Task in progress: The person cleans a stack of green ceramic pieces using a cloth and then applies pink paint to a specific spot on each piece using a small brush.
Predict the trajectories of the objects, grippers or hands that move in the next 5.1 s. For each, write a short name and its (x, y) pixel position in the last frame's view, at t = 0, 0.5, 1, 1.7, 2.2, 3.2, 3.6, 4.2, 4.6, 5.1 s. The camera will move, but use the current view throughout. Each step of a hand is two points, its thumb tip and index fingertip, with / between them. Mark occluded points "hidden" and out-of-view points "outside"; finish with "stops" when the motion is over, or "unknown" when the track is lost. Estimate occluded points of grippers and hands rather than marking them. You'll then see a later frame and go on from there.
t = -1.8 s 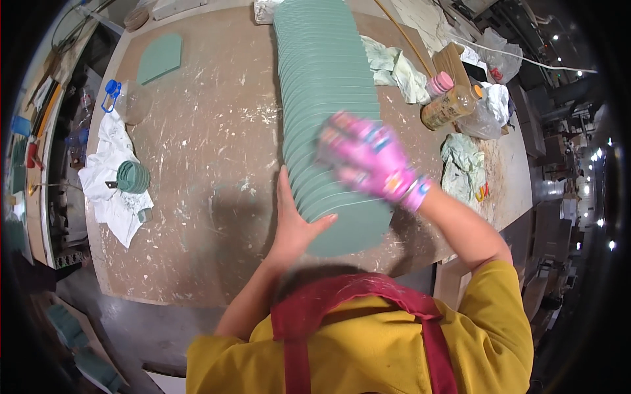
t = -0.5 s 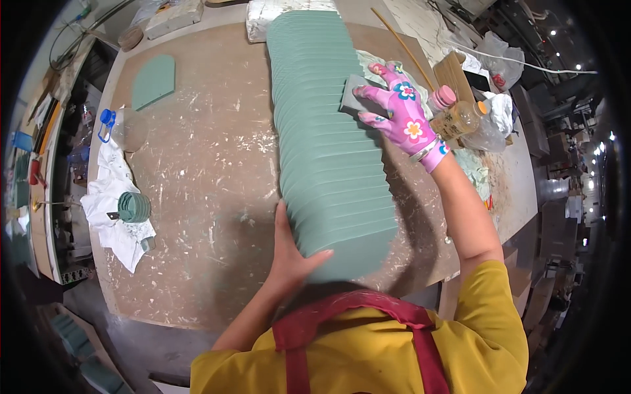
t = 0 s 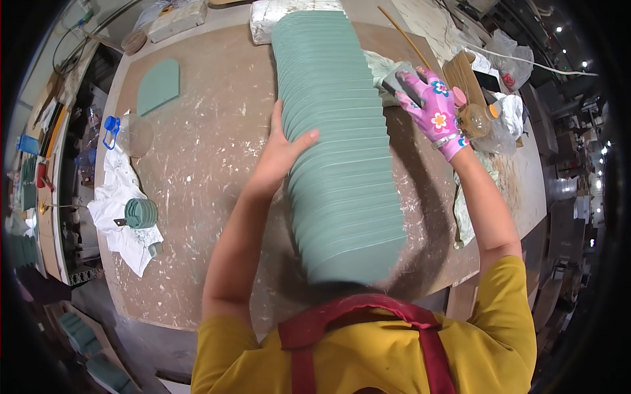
gray sanding sponge: (399, 79) (297, 93) (348, 36) (287, 37) (341, 2) (349, 2) (329, 14) (325, 50) (376, 46) (346, 78)
left hand: (316, 134)/(282, 107) (313, 137)/(279, 107) (314, 138)/(280, 108) (315, 142)/(281, 110) (315, 146)/(279, 114) (313, 147)/(279, 113) (311, 146)/(276, 114) (308, 141)/(275, 111) stops
right hand: (387, 99)/(388, 76) (323, 115)/(313, 88) (350, 55)/(351, 41) (316, 44)/(314, 26) (331, 11)/(340, 7) (328, 7)/(335, 4) (345, 31)/(346, 17) (343, 65)/(339, 42) (361, 80)/(359, 61) (357, 98)/(350, 69)

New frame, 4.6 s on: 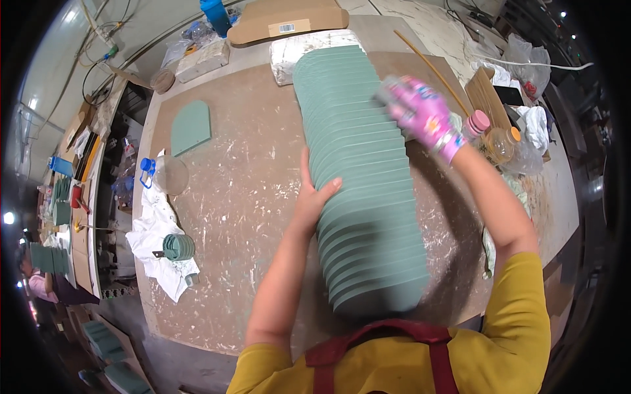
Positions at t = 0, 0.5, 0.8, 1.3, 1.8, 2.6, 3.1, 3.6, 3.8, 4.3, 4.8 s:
gray sanding sponge: (386, 94) (356, 135) (384, 124) (428, 143) (345, 268) (436, 222) (491, 228) stops
green-stained wiping cloth: (505, 212) (505, 212) (505, 212) (505, 212) (505, 212) (505, 212) (497, 217) (395, 267) (412, 241) (409, 292) (310, 239)
left hand: (338, 180)/(307, 151) (336, 182)/(308, 154) (336, 179)/(308, 150) (342, 173)/(308, 146) (354, 294)/(314, 248) (353, 291)/(313, 247) (355, 295)/(309, 252) (356, 292)/(324, 258) (348, 293)/(311, 257) (401, 280)/(373, 235) (278, 207)/(283, 187)
right hand: (383, 120)/(379, 99) (379, 139)/(370, 111) (394, 143)/(393, 111) (417, 167)/(420, 135) (376, 272)/(367, 249) (435, 231)/(446, 203) (490, 209)/(507, 191) (387, 283)/(370, 267) (381, 273)/(373, 251) (420, 301)/(402, 263) (367, 304)/(362, 274)

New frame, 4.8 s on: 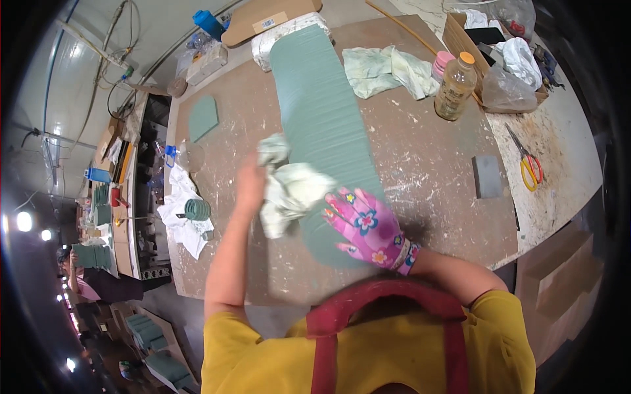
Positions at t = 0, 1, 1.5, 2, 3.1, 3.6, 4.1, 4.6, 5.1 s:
green-stained wiping cloth: (291, 187) (267, 168) (405, 163) (460, 207) (473, 184) (511, 172) (499, 189) (459, 230) (466, 217)
plastic bottle with orange cap: (456, 87) (456, 87) (456, 87) (456, 87) (456, 87) (465, 98) (457, 166) (407, 186) (387, 218)
left hand: (264, 163)/(266, 148) (263, 169)/(262, 161) (384, 155)/(393, 138) (439, 187)/(440, 179) (430, 103)/(422, 99) (466, 121)/(452, 86) (443, 174)/(463, 146) (402, 180)/(418, 169) (399, 211)/(407, 199)
right hand: (340, 243)/(329, 211) (334, 233)/(318, 186) (460, 185)/(453, 176) (506, 185)/(504, 176) (485, 181)/(467, 171) (524, 174)/(512, 154) (507, 177)/(494, 163) (481, 214)/(469, 196) (497, 212)/(477, 193)

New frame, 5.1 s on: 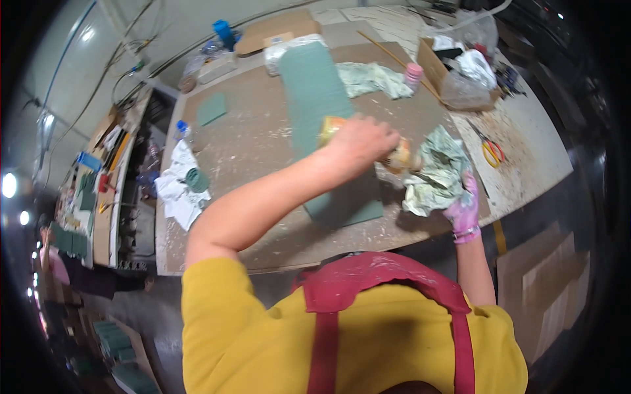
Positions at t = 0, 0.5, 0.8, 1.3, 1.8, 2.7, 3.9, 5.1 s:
green-stained wiping cloth: (437, 172) (431, 179) (445, 181) (458, 155) (457, 155) (314, 147) (375, 84) (301, 72)
plastic bottle with orange cap: (373, 146) (381, 145) (404, 155) (436, 125) (426, 86) stops
left hand: (381, 150)/(386, 140) (379, 140)/(384, 134) (399, 155)/(407, 148) (424, 136)/(430, 113) (398, 98)/(370, 68) (333, 198)/(307, 175) (326, 201)/(298, 173) (316, 120)/(293, 106)
right hand: (462, 168)/(443, 156) (460, 172)/(440, 158) (468, 175)/(452, 162) (482, 151)/(463, 136) (480, 152)/(465, 140) (331, 173)/(320, 158) (373, 87)/(365, 75) (307, 96)/(295, 85)

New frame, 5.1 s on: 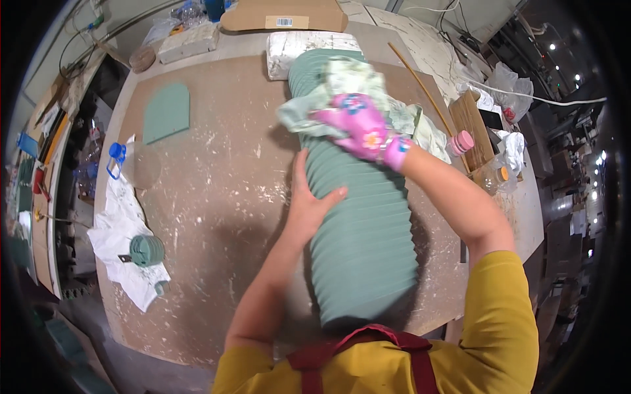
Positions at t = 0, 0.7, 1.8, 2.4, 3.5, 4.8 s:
green-stained wiping cloth: (333, 98) (301, 86) (312, 62) (343, 45) (419, 118) (479, 252)
left hand: (343, 192)/(304, 150) (344, 192)/(300, 155) (347, 193)/(302, 159) (341, 197)/(295, 159) (338, 194)/(301, 158) (300, 306)/(290, 292)
right hand: (331, 140)/(316, 116) (339, 105)/(325, 90) (308, 86)/(302, 65) (326, 65)/(329, 54) (426, 116)/(426, 108) (509, 207)/(514, 187)

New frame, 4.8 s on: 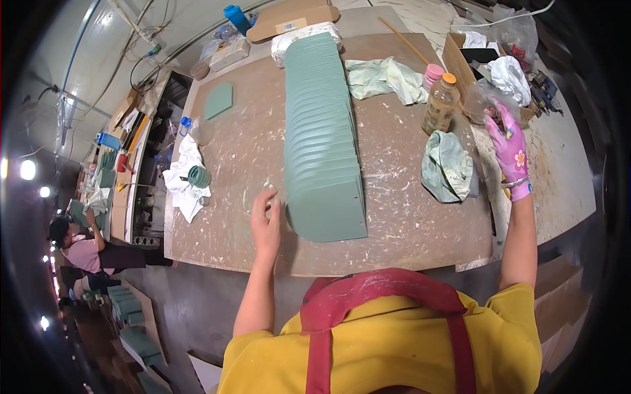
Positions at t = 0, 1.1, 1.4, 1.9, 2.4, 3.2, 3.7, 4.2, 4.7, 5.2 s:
small pink paint jar: (432, 79) (432, 79) (432, 79) (444, 82) (458, 26) (288, 200) (290, 219) (290, 222) (296, 219) (300, 223)
pink jar lid: (434, 71) (434, 71) (434, 71) (447, 76) (466, 17) (400, 181) (387, 186) stops
left hand: (275, 201)/(273, 193) (308, 129)/(304, 133) (273, 151)/(262, 141) (297, 170)/(297, 163) (334, 161)/(328, 138) (314, 215)/(274, 188) (302, 227)/(264, 209) (292, 237)/(273, 211) (295, 234)/(280, 205) (300, 240)/(288, 208)
right hand: (488, 121)/(491, 100) (346, 135)/(359, 120) (446, 55)/(452, 29) (444, 87)/(439, 72) (462, 32)/(459, 5) (398, 190)/(400, 167) (388, 194)/(389, 168) (292, 226)/(283, 213) (314, 224)/(303, 215) (308, 225)/(307, 220)

